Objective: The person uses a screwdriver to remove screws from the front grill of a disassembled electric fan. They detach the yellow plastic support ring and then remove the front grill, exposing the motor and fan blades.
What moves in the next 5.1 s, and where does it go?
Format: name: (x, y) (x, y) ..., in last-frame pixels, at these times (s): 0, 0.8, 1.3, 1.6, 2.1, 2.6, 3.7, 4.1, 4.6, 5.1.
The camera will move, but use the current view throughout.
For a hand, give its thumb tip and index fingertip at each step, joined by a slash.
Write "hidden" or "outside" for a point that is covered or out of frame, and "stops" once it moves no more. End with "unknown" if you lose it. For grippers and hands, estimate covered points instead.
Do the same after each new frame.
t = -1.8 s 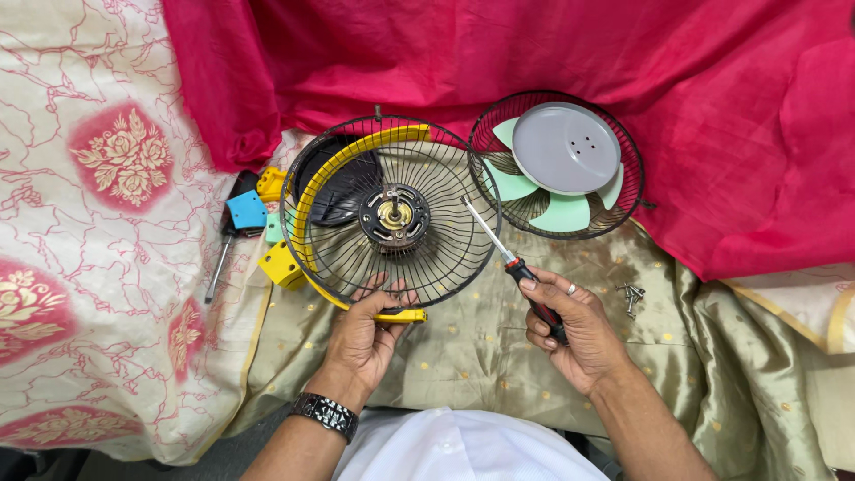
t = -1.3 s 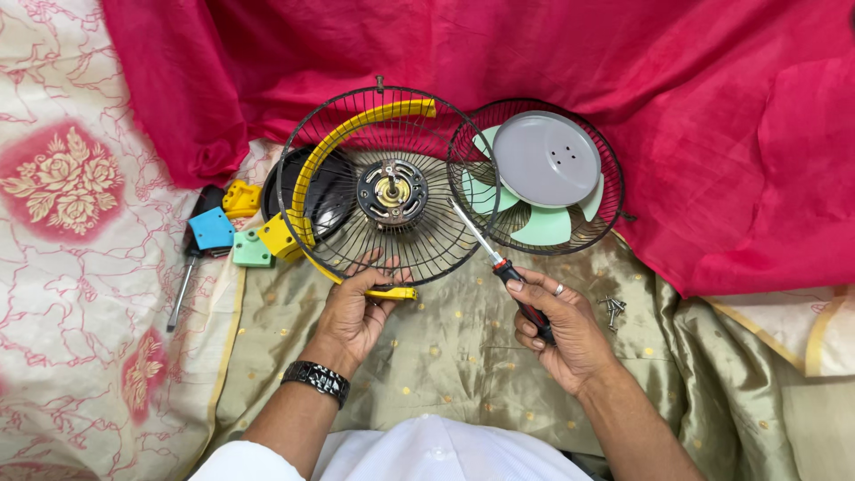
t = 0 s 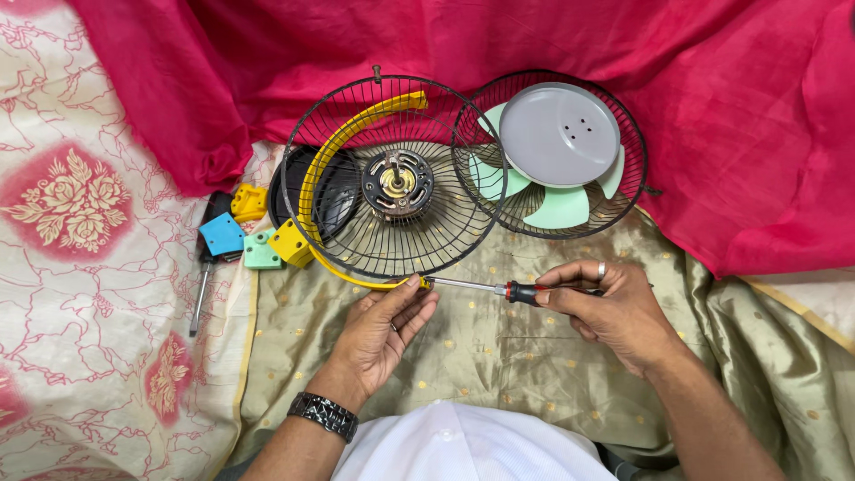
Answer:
red and black handled screwdriver: (510, 291) (509, 288) (503, 284) (504, 277) (498, 285) (499, 280) stops
curved yellow plastic support: (305, 207) (304, 203) (296, 197) (293, 196) (296, 195) stops
left hand: (413, 282)/(421, 282) (409, 283)/(419, 284) (407, 281)/(418, 284) (404, 280)/(417, 284) (399, 277)/(413, 284) (399, 276)/(412, 283) stops
right hand: (548, 297)/(542, 287) (539, 289)/(534, 285) (519, 293)/(523, 300) (525, 296)/(524, 282) (518, 275)/(541, 311) (514, 283)/(517, 289) (517, 284)/(519, 278) (510, 274)/(537, 310) (511, 266)/(530, 305) (507, 280)/(511, 288)

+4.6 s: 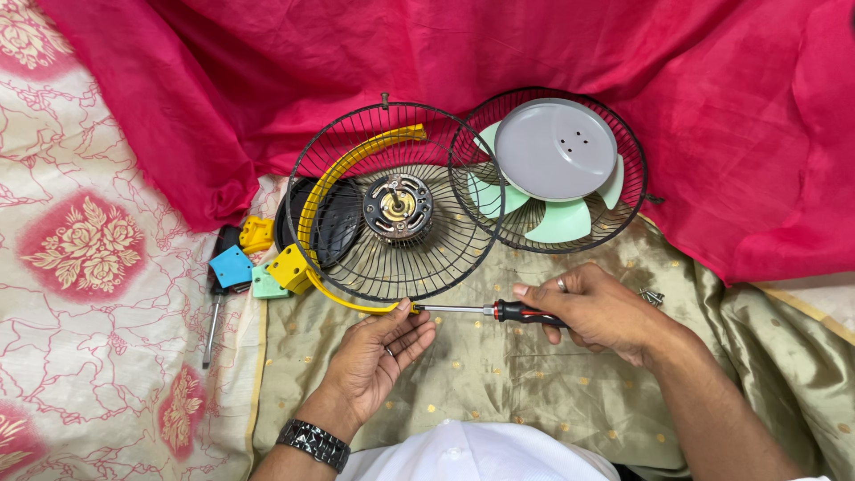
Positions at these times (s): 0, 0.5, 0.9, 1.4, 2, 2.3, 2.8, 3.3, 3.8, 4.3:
right hand: (515, 291)/(539, 329) (511, 305)/(519, 312) (510, 304)/(529, 332) (514, 286)/(536, 336) (515, 288)/(531, 330) (508, 305)/(529, 326) (513, 304)/(530, 332) (509, 300)/(531, 332) (511, 297)/(528, 330) (512, 299)/(527, 325)

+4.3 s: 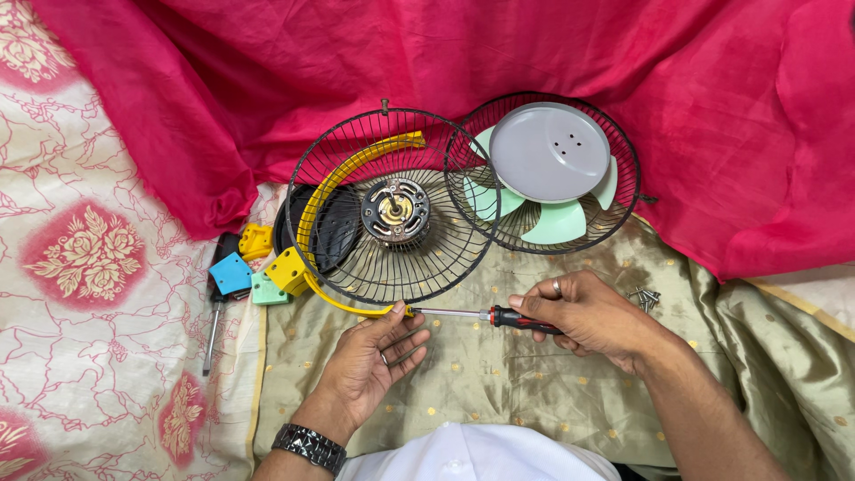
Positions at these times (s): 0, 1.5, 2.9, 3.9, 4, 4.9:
right hand: (508, 302)/(524, 328) (512, 306)/(527, 332) (510, 306)/(534, 335) (523, 286)/(532, 319) (523, 296)/(533, 321) (520, 310)/(526, 317)

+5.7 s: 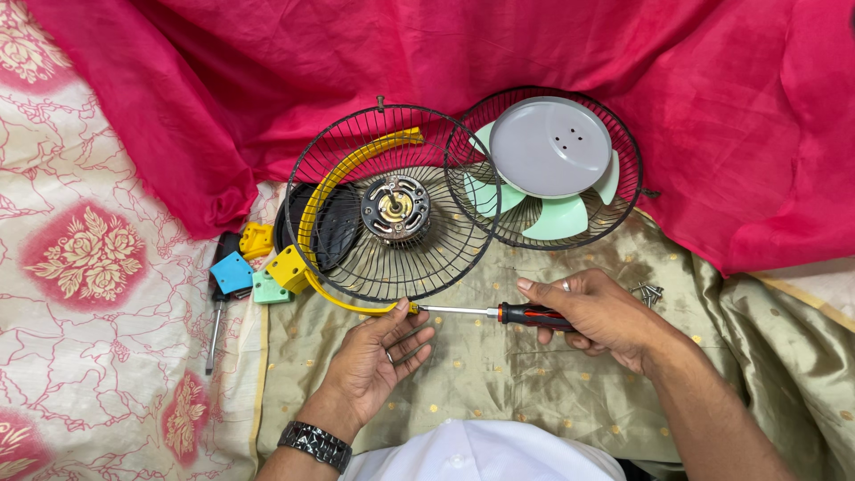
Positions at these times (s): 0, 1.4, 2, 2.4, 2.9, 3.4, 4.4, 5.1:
right hand: (522, 283)/(534, 326) (518, 312)/(532, 334) (523, 313)/(538, 334) (525, 297)/(541, 324) (521, 311)/(532, 317) (522, 317)/(531, 320) (525, 300)/(537, 334) (530, 304)/(536, 327)

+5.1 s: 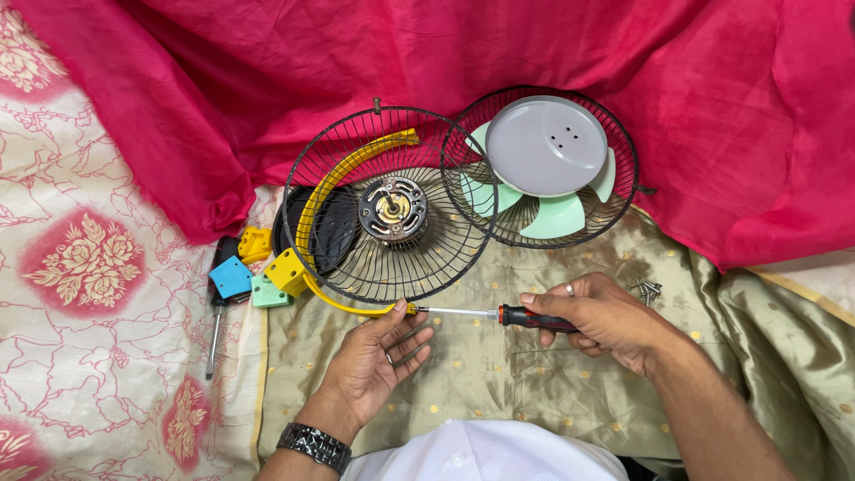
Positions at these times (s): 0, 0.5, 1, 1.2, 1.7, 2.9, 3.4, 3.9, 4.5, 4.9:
red and black handled screwdriver: (502, 314) (503, 316) (501, 314) (502, 312) (503, 312) (503, 323) (504, 331) (503, 335) (508, 344) (511, 343)
black wire fan grill with motor: (391, 207) (392, 208) (390, 208) (392, 208) (392, 208) (397, 211) (402, 215) stops
left hand: (398, 304)/(409, 312) (398, 304)/(410, 311) (398, 305)/(410, 311) (398, 306)/(409, 312) (398, 303)/(410, 311) (401, 305)/(410, 307) (402, 314)/(413, 315) (402, 318)/(414, 320) stops
right hand: (527, 302)/(533, 325) (524, 303)/(537, 330) (524, 298)/(539, 332) (519, 310)/(528, 323) (521, 307)/(529, 319) (522, 310)/(537, 338) (519, 320)/(535, 333) (523, 332)/(539, 358) (520, 353)/(542, 356) (524, 353)/(544, 353)

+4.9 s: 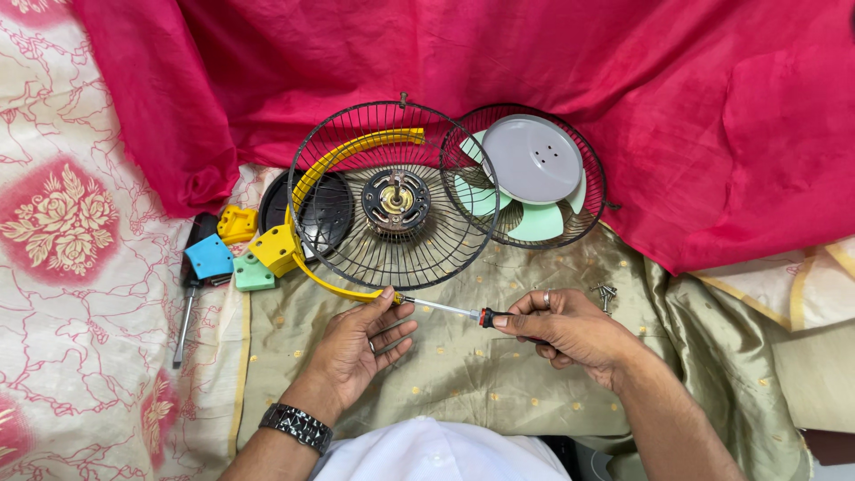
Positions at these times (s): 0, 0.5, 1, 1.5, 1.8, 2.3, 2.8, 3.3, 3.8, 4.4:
right hand: (498, 324)/(512, 327) (498, 321)/(511, 324) (497, 321)/(508, 325) (501, 313)/(509, 328) (513, 304)/(518, 333) (514, 305)/(513, 327) (518, 302)/(517, 321) (512, 295)/(516, 317) (506, 301)/(516, 316) (504, 297)/(511, 328)

